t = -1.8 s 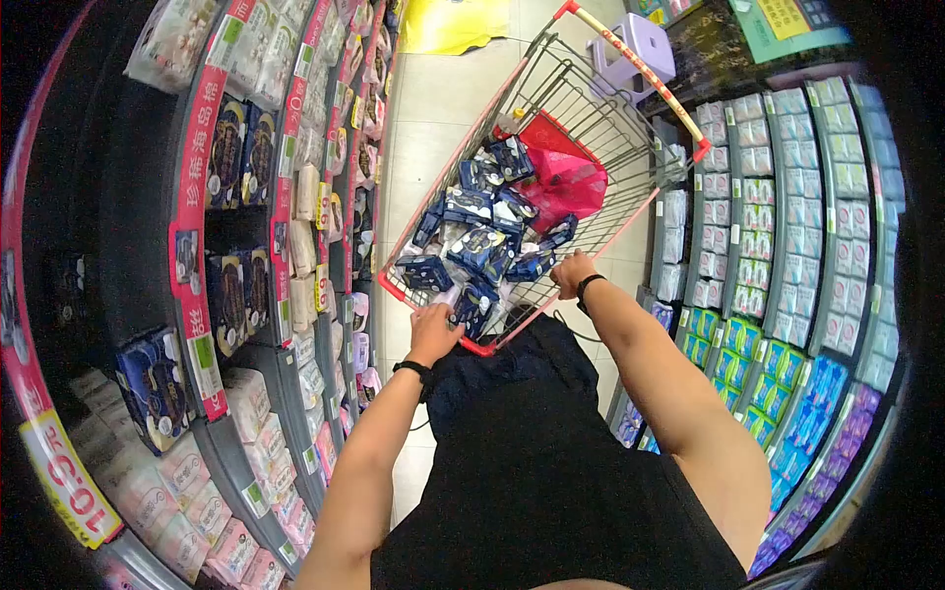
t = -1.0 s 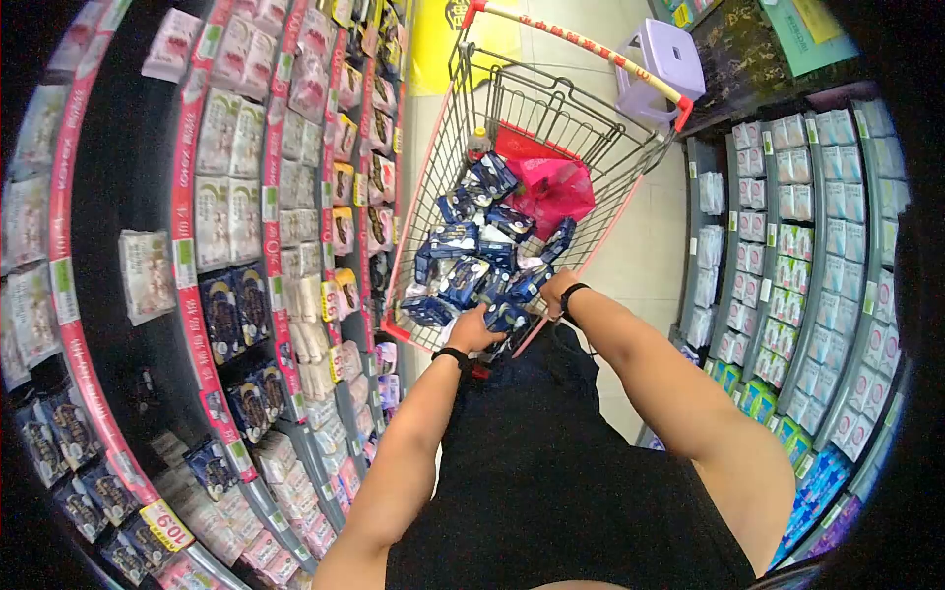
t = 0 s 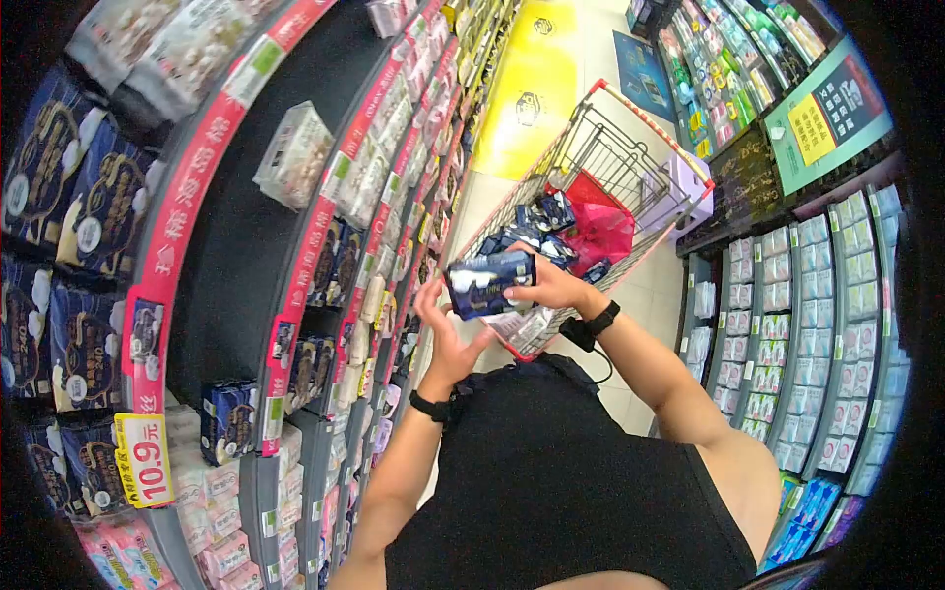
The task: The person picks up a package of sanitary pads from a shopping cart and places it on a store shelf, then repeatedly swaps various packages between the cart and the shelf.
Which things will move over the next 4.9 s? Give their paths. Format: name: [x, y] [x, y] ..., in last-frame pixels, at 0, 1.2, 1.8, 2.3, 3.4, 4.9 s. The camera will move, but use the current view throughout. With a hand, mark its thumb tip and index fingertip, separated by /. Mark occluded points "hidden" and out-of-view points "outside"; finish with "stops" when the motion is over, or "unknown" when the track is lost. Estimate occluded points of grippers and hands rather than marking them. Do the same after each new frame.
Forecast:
red-trimmed wire shopping cart: [579, 221] [579, 221] [579, 221] [579, 221] [569, 206] [571, 193]
navy sanitary pad package: [490, 283] [210, 326] [198, 393] [203, 396] [201, 411] [201, 411]
navy sanitary pad package: [451, 367] [451, 367] [451, 367] [451, 367] [451, 367] [452, 295]
left hand: [495, 329]/[439, 280] [256, 458]/[215, 459] [263, 451]/[216, 444] [268, 453]/[219, 444] [457, 382]/[446, 355] [468, 284]/[439, 272]
right hand: [505, 298]/[498, 263] [231, 312]/[208, 281] [203, 365]/[185, 364] [209, 370]/[187, 373] [542, 279]/[543, 278] [472, 255]/[457, 243]

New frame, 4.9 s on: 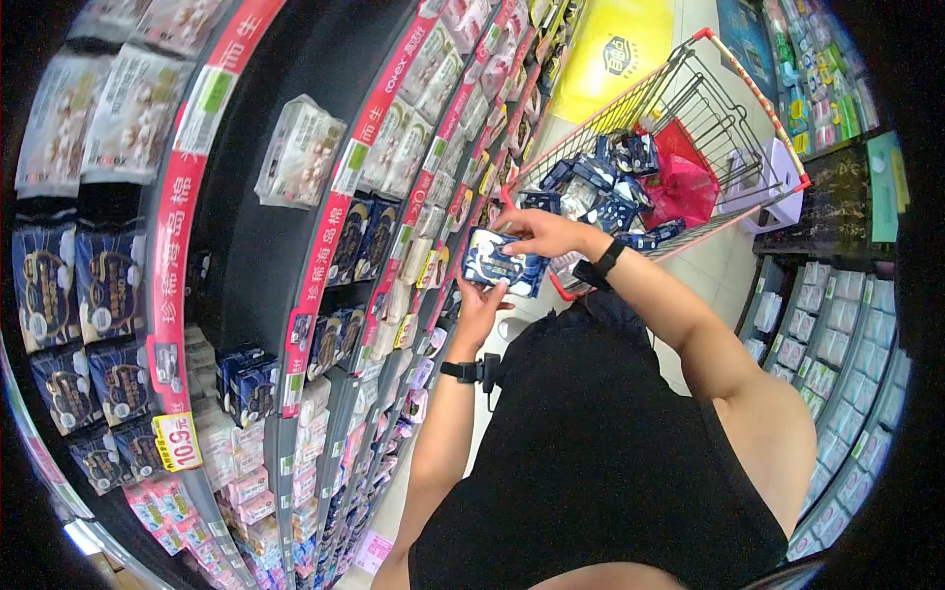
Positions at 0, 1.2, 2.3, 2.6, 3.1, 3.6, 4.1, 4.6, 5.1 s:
navy sanitary pad package: [502, 263] [268, 299] [259, 328] stops
navy sanitary pad package: [540, 204] [540, 204] [540, 204] [540, 204] [562, 200] [549, 186] [574, 222] [470, 285] [362, 334]
left hand: [498, 283]/[472, 260] [425, 371]/[417, 361] [474, 361]/[468, 351] [528, 328]/[523, 317] [554, 213]/[551, 186] [565, 226]/[551, 201] [548, 246]/[539, 238] [467, 297]/[447, 278] [405, 333]/[396, 311]
right hand: [508, 252]/[495, 233] [269, 297]/[253, 264] [394, 290]/[390, 277] [564, 319]/[558, 299] [643, 251]/[642, 236] [656, 283]/[656, 273] [595, 238]/[593, 205] [498, 282]/[483, 238] [434, 349]/[408, 302]

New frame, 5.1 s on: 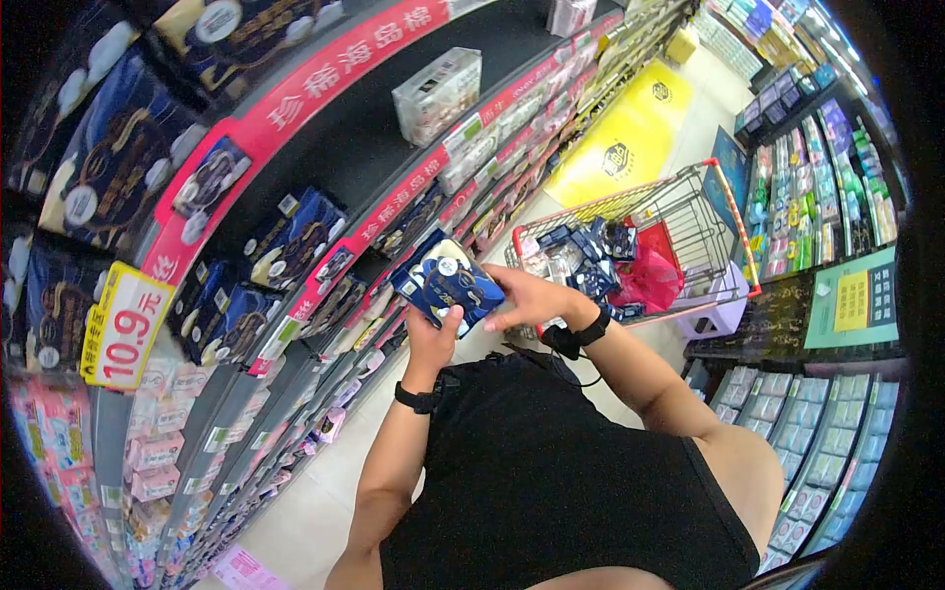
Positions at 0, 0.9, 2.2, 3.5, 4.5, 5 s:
navy sanitary pad package: [447, 283] [452, 319] [268, 197] hidden hidden hidden
navy sanitary pad package: [587, 285] [587, 285] [587, 285] [587, 285] [576, 282] [600, 244]
left hand: [462, 306]/[448, 285] [428, 344]/[408, 339] [277, 310]/[205, 262] [575, 359]/[580, 340] [639, 316]/[635, 299] [599, 294]/[578, 232]
right hand: [487, 330]/[466, 279] [480, 316]/[463, 281] [286, 171]/[264, 151] [555, 315]/[559, 302] [572, 294]/[584, 271] [620, 235]/[592, 237]

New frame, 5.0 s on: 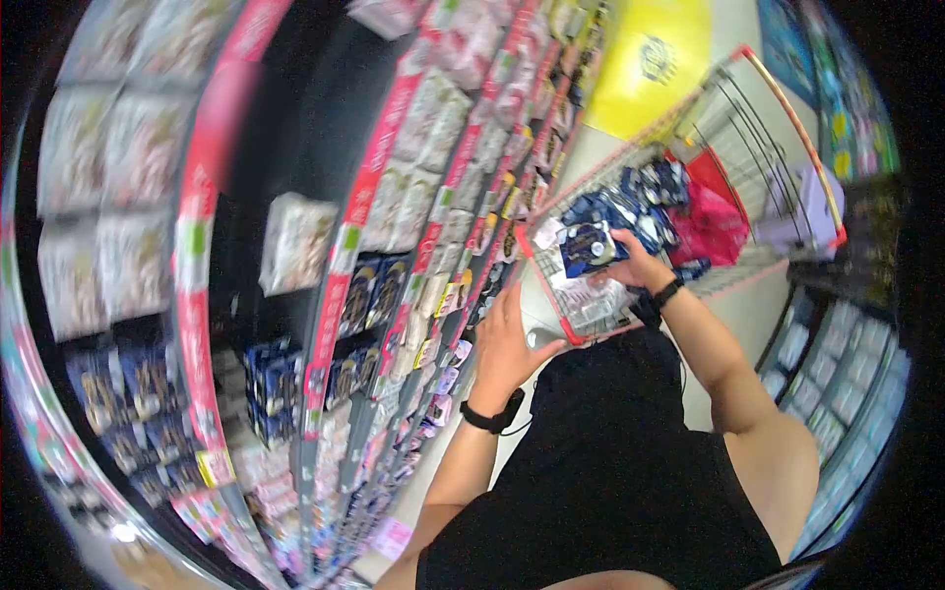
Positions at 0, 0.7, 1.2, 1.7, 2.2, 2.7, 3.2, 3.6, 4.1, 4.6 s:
navy sanitary pad package: [589, 248] [412, 372] [362, 404] [318, 415] [234, 380] hidden hidden hidden hidden hidden
left hand: [558, 345]/[514, 282] [444, 393]/[390, 359] [385, 418]/[364, 404] [368, 435]/[350, 419] [271, 434]/[242, 434] [282, 422]/[250, 421] [285, 424]/[250, 424] [283, 430]/[248, 430] [471, 419]/[468, 408] [581, 411]/[587, 394]
right hand: [610, 231]/[579, 240] [440, 352]/[434, 313] [384, 390]/[371, 355] [334, 421]/[311, 384] [245, 372]/[212, 377] [239, 385]/[235, 374] [243, 404]/[237, 395] [267, 455]/[246, 456] [542, 374]/[546, 350] [564, 345]/[565, 322]

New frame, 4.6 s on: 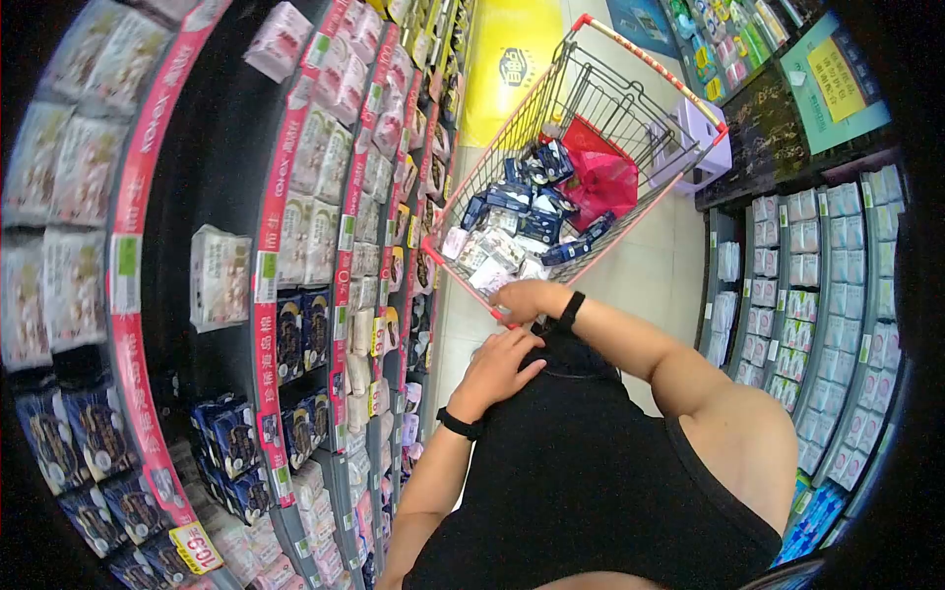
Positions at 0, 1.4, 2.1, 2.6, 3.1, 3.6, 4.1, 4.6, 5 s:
navy sanitary pad package: [509, 196] [511, 182] [363, 398] [337, 445] [204, 326] hidden hidden hidden hidden
left hand: [542, 363]/[539, 345] [524, 327]/[514, 314] [390, 382]/[358, 369] [347, 492]/[323, 447] [367, 468]/[364, 458] [360, 485]/[360, 471] [381, 472]/[375, 459] [412, 439]/[400, 427] [475, 370]/[461, 349]
right hand: [501, 324]/[494, 304] [521, 186]/[517, 191] [410, 369]/[370, 361] [313, 403]/[314, 399] [185, 375]/[172, 356] [169, 383]/[160, 388] [180, 383]/[179, 379] [330, 358]/[336, 355] [496, 354]/[491, 335]

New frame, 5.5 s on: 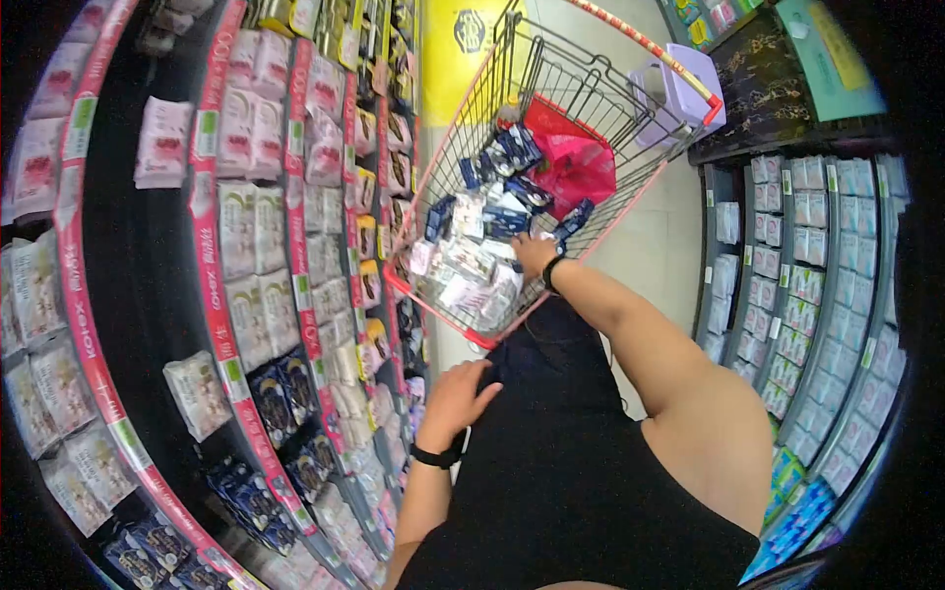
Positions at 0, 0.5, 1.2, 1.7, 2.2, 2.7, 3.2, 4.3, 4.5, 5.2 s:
navy sanitary pad package: [506, 223] [501, 263] [379, 433] [335, 493] [332, 515] [255, 479] hidden hidden hidden hidden
left hand: [499, 386]/[487, 364] [486, 361]/[469, 336] [410, 409]/[391, 407] [369, 447]/[344, 436] [362, 481]/[342, 459] [381, 496]/[359, 485] [383, 509]/[375, 502] [376, 502]/[353, 497] [380, 501]/[360, 495] [381, 498]/[372, 494]
right hand: [526, 277]/[520, 244] [509, 270]/[505, 262] [410, 350]/[400, 343] [369, 450]/[321, 423] [367, 491]/[317, 452] [279, 508]/[242, 510] [195, 480]/[187, 495] [183, 465]/[170, 465] [181, 464]/[168, 463] [251, 496]/[244, 493]

